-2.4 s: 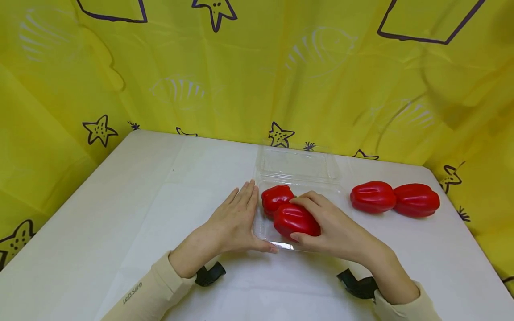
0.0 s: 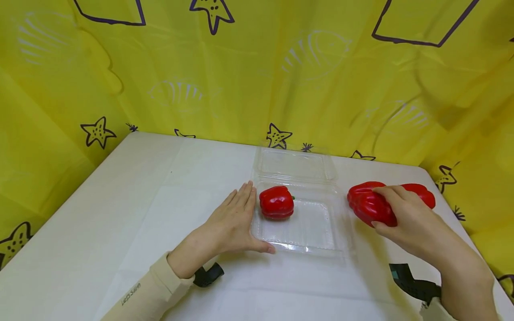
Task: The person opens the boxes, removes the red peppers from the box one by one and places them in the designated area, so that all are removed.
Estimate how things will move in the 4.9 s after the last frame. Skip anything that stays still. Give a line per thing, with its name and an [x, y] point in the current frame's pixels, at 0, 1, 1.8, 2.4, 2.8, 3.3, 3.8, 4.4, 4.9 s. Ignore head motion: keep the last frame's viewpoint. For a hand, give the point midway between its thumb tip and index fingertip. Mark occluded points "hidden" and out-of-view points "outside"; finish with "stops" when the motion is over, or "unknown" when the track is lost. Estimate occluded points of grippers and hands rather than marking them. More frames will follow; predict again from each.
large red bell pepper: [375, 208] [377, 229] stops
right hand: [376, 211] [372, 229] [376, 229] [374, 228] [368, 214] [340, 202] [313, 200] [290, 208] [279, 207]

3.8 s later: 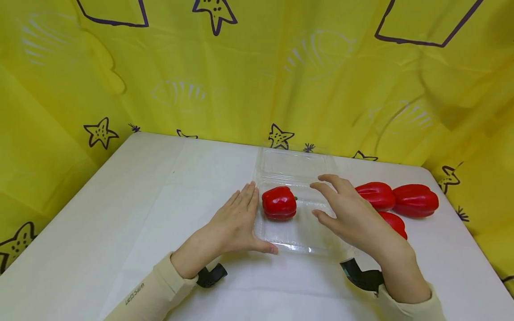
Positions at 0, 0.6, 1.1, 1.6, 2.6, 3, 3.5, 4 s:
small red bell pepper: [279, 203] [279, 203] [279, 203] [279, 204] [290, 210] [291, 209] [301, 202] [314, 199]
right hand: [316, 201] [293, 209] [282, 207] [279, 207] [283, 213] [285, 212] [297, 204] [312, 201]

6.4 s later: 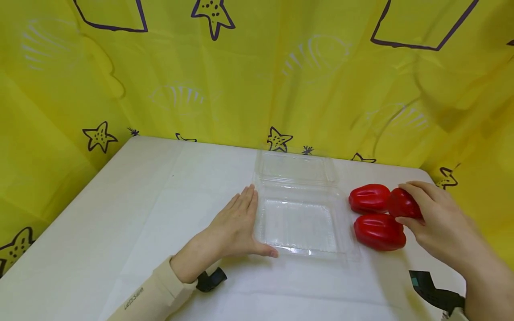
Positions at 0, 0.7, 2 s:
small red bell pepper: [406, 204] [425, 220] hidden
right hand: [402, 205] [422, 220] unknown

